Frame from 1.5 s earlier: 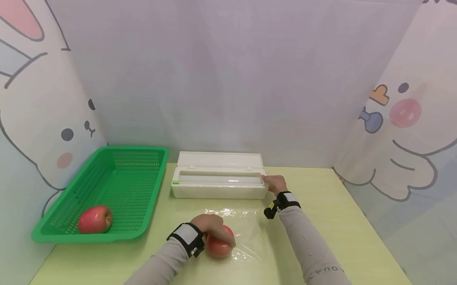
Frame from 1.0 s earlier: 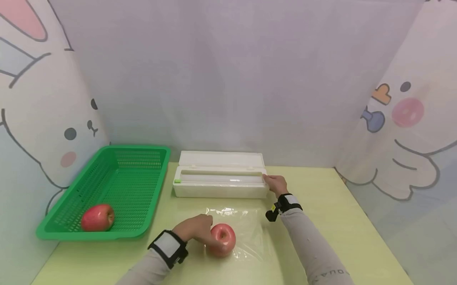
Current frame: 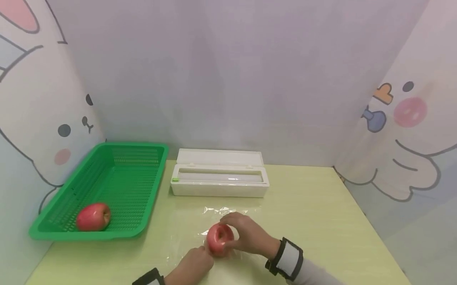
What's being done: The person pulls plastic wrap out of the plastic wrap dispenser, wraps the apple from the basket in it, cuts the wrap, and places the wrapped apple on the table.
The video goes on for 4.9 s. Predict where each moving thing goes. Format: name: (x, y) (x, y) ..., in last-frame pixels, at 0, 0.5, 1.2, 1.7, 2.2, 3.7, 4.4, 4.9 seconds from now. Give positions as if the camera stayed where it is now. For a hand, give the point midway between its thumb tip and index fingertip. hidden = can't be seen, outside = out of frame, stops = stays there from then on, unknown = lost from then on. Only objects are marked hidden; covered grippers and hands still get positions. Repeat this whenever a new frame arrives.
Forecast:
red apple: (220, 240) (220, 240) (218, 233) (219, 231) (218, 228) (218, 214) (221, 209) (220, 207)
clear plastic wrap sheet: (213, 232) (214, 232) (218, 221) (218, 214) (218, 213) (219, 207) (223, 205) (223, 205)
left hand: (206, 263) (209, 261) (212, 251) (213, 239) (212, 232) (225, 214) (226, 208) (227, 206)
right hand: (224, 232) (225, 241) (222, 243) (222, 230) (223, 225) (223, 202) (255, 172) (269, 174)

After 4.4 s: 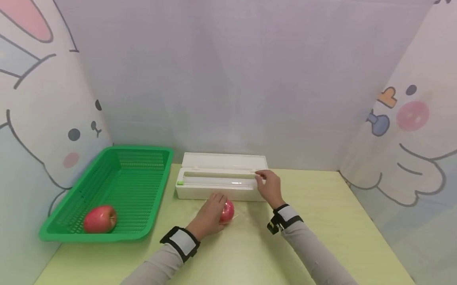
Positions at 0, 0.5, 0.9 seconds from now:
right hand: (258, 175) (273, 178) (272, 178)

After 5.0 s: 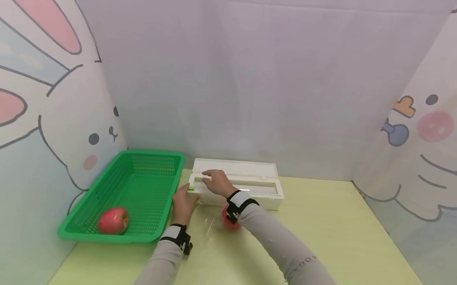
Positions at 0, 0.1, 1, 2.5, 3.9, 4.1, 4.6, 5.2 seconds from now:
green slide cutter: (191, 188) (191, 188) (190, 189) (192, 189) (201, 189) (204, 190) (206, 190) (209, 190)
right hand: (206, 175) (203, 178) (194, 186) (196, 187) (205, 189) (207, 189) (210, 189) (212, 189)

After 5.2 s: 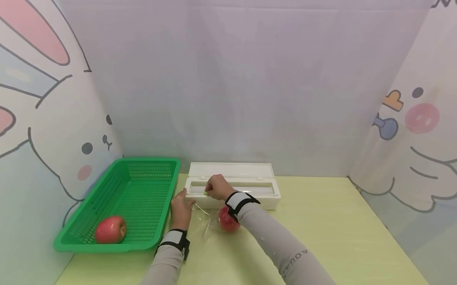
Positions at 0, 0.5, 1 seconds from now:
green slide cutter: (206, 193) (210, 193) (222, 192)
right hand: (209, 192) (213, 192) (225, 192)

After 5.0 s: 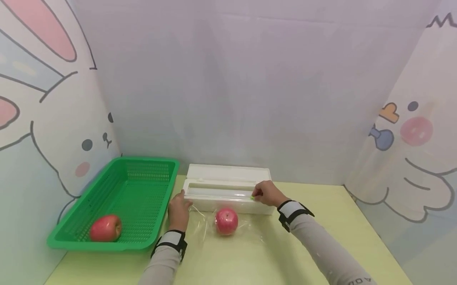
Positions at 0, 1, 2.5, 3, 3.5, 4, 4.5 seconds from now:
green slide cutter: (253, 198) (267, 198) (274, 198) stops
left hand: (191, 196) (192, 196) (191, 196) (191, 196) (196, 200) (198, 199) (233, 228)
right hand: (257, 197) (271, 198) (272, 194) (230, 222) (228, 221) (229, 222) (231, 225)

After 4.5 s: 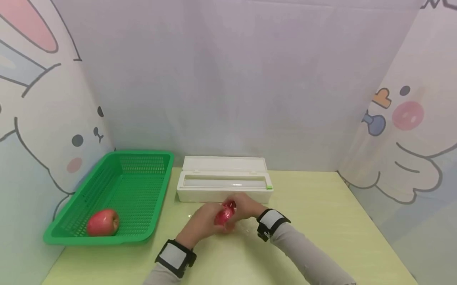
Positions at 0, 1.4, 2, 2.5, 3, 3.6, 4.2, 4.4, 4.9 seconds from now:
red apple: (226, 215) (229, 219) (227, 215) (226, 216) (226, 219) (219, 200) (220, 198) (220, 200) (222, 204)
clear plastic wrap sheet: (224, 216) (228, 219) (227, 215) (228, 215) (229, 217) (227, 200) stops
left hand: (229, 218) (230, 220) (230, 216) (230, 217) (231, 221) (222, 201) (223, 199) (222, 200) (226, 205)
right hand: (227, 216) (233, 222) (229, 215) (230, 216) (231, 220) (245, 205) (237, 200) (239, 192) (247, 184)

